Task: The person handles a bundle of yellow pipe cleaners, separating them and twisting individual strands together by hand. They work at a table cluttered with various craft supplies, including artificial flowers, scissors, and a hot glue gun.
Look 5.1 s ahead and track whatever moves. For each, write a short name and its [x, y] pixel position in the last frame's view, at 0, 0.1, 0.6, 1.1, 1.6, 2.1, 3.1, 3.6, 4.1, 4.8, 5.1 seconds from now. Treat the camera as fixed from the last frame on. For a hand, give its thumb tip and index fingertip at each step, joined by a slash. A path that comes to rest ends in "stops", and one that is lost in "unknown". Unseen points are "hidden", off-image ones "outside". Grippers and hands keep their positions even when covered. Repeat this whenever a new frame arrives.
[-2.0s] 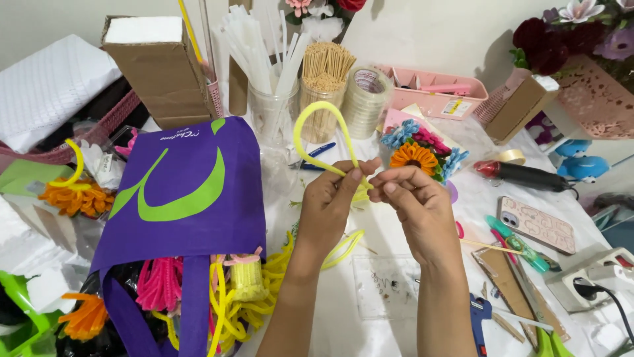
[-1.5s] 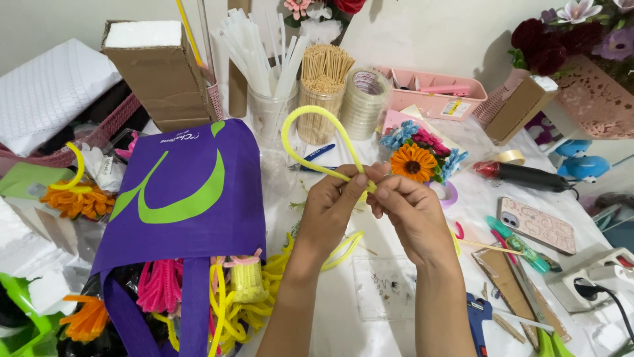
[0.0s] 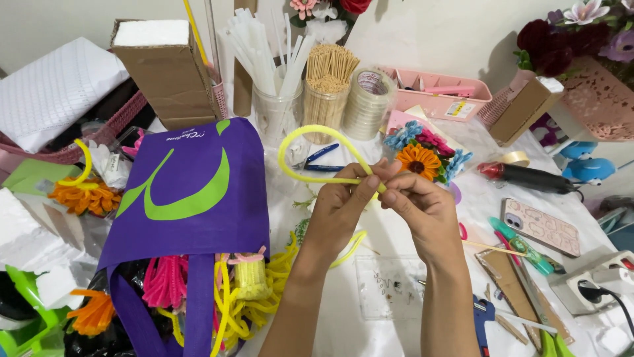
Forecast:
yellow pipe cleaner: [283, 148] [288, 149] [373, 91] [444, 103] [484, 131] [490, 143] [473, 158] [475, 160] [430, 171] [430, 172] [487, 166]
left hand: [377, 174]/[391, 173] [377, 175]/[389, 174] [383, 183]/[393, 169] [384, 182]/[383, 186] [401, 200]/[398, 198] [396, 207]/[395, 206] [389, 222]/[387, 229] [390, 222]/[389, 229] [404, 202]/[404, 203] [409, 203]/[399, 206] [370, 213]/[363, 214]
right hand: [384, 191]/[384, 190] [381, 188]/[381, 190] [393, 188]/[388, 194] [391, 183]/[397, 159] [419, 173]/[413, 155] [451, 166]/[439, 147] [478, 164]/[457, 146] [474, 166]/[458, 153] [420, 179]/[424, 151] [424, 180]/[426, 166] [474, 170]/[482, 160]

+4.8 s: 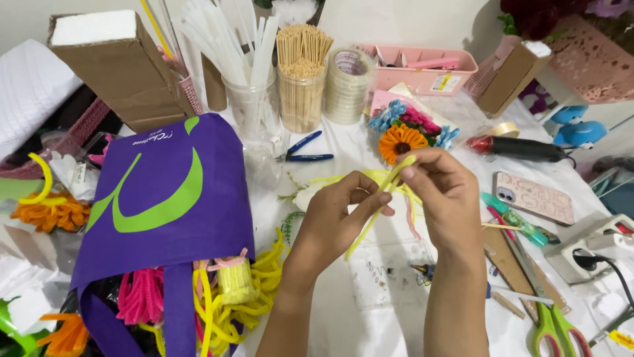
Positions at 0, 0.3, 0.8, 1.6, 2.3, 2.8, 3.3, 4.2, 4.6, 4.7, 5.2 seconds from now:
yellow pipe cleaner: [410, 159] [471, 147] [481, 153] [464, 177] [375, 189] [361, 190] [367, 184] [372, 180] [367, 189] [365, 187] [371, 188]
yellow pipe cleaner: [350, 225] [350, 225] [356, 203] [346, 184] [351, 193] [339, 195] [358, 186] [365, 182] [361, 184] [359, 182] [366, 183]
left hand: [389, 194]/[381, 198] [356, 204]/[350, 205] [346, 212]/[343, 215] [348, 190]/[335, 181] [348, 198]/[350, 196] [346, 207]/[343, 172] [363, 187]/[361, 183] [364, 183]/[366, 183] [361, 192]/[361, 194] [357, 189]/[359, 192] [357, 184]/[363, 188]
right hand: [405, 167]/[407, 152] [457, 152]/[465, 141] [464, 154]/[478, 155] [451, 179]/[470, 186] [370, 193]/[362, 167] [360, 193]/[353, 190] [370, 188]/[362, 183] [378, 186]/[378, 175] [369, 188]/[369, 185] [370, 182]/[368, 180] [377, 193]/[376, 187]

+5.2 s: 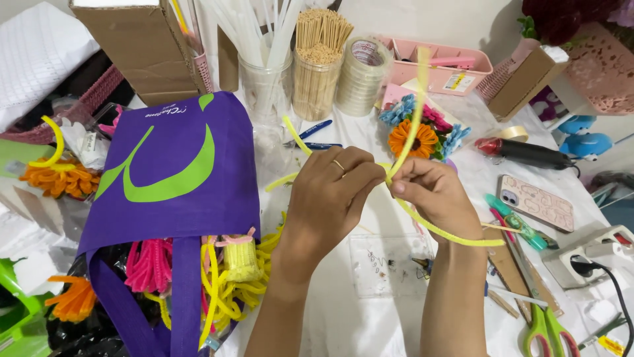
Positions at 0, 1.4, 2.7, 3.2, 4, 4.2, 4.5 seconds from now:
yellow pipe cleaner: [388, 178] [475, 231] [483, 245] [471, 236] [440, 235] [435, 221] [419, 210]
yellow pipe cleaner: [385, 173] [474, 225] [485, 241] [469, 231] [438, 232] [433, 218] [417, 207]
left hand: [378, 173]/[383, 177] [452, 230]/[453, 236] [476, 248]/[471, 251] [454, 238]/[453, 238] [441, 238]/[438, 230] [434, 221]/[431, 220] [421, 217]/[419, 210]
right hand: [392, 185]/[390, 179] [502, 249]/[493, 243] [486, 249]/[494, 255] [482, 245]/[485, 246] [446, 239]/[458, 242] [442, 224]/[453, 232] [427, 214]/[448, 219]

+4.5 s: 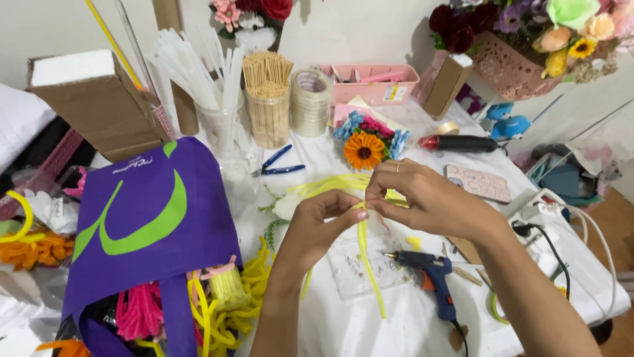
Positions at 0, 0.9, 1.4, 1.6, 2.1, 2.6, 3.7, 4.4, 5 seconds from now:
yellow pipe cleaner: [364, 206] [334, 171] [323, 179] [310, 186] [322, 180] [336, 174] [326, 183] [324, 186] [326, 176]
yellow pipe cleaner: [362, 204] [328, 171] [319, 175] [303, 176] [315, 167] [331, 156] [316, 168] [306, 173] [316, 177]
left hand: [367, 212]/[366, 206] [331, 185]/[330, 183] [322, 186]/[321, 187] [308, 185]/[307, 184] [333, 206]/[321, 187] [321, 192]/[330, 179] [343, 194]/[340, 184] [340, 192]/[336, 191] [328, 178]/[325, 178]
right hand: [368, 207]/[384, 208] [404, 170]/[393, 211] [395, 177]/[390, 213] [360, 194]/[348, 183] [333, 201]/[334, 198] [341, 193]/[339, 190] [332, 200]/[337, 185] [335, 199]/[338, 189] [333, 182]/[334, 180]

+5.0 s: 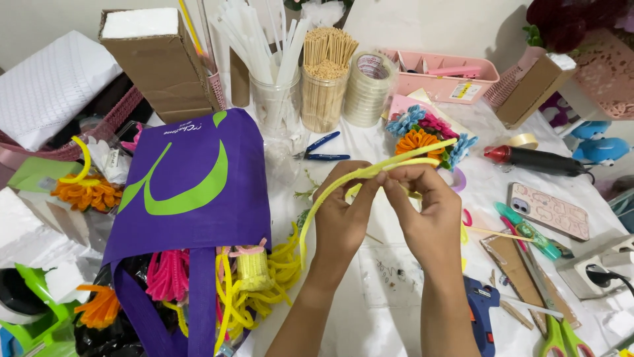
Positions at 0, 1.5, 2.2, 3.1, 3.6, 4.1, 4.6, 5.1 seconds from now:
yellow pipe cleaner: [379, 172] [383, 178] [346, 162] [393, 193] [383, 199] [378, 197] stops
yellow pipe cleaner: [369, 171] [367, 169] [331, 139] [386, 196] [379, 202] [374, 199] stops
left hand: [382, 174]/[379, 174] [383, 180]/[377, 184] [354, 165]/[350, 172] [361, 212]/[367, 214] [363, 186]/[371, 195] [379, 201]/[375, 196] [373, 198]/[370, 194] [370, 201]/[372, 199]
right hand: [386, 180]/[387, 177] [389, 182]/[383, 194] [374, 203]/[374, 213] [398, 192]/[395, 190] [389, 198]/[381, 197] [382, 200]/[376, 197] [379, 196]/[373, 190] [382, 195]/[378, 193]

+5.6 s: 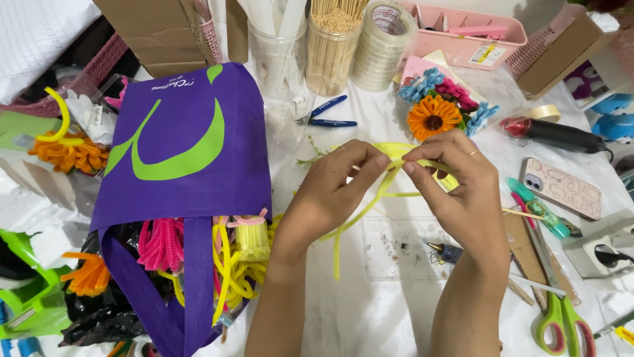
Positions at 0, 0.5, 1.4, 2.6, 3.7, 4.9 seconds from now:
yellow pipe cleaner: [398, 164] [404, 155] [404, 149] [389, 154] [388, 172] [407, 164]
yellow pipe cleaner: [393, 165] [399, 153] [404, 143] [386, 149] [384, 172] [404, 163]
left hand: [381, 156]/[388, 165] [402, 170]/[397, 156] [399, 155]/[400, 154] [377, 149]/[373, 159] [379, 177]/[374, 183] [404, 164]/[403, 169]
right hand: [405, 161]/[405, 159] [407, 155]/[408, 152] [414, 158]/[398, 147] [396, 164]/[399, 167] [397, 172]/[394, 170] [420, 172]/[418, 172]

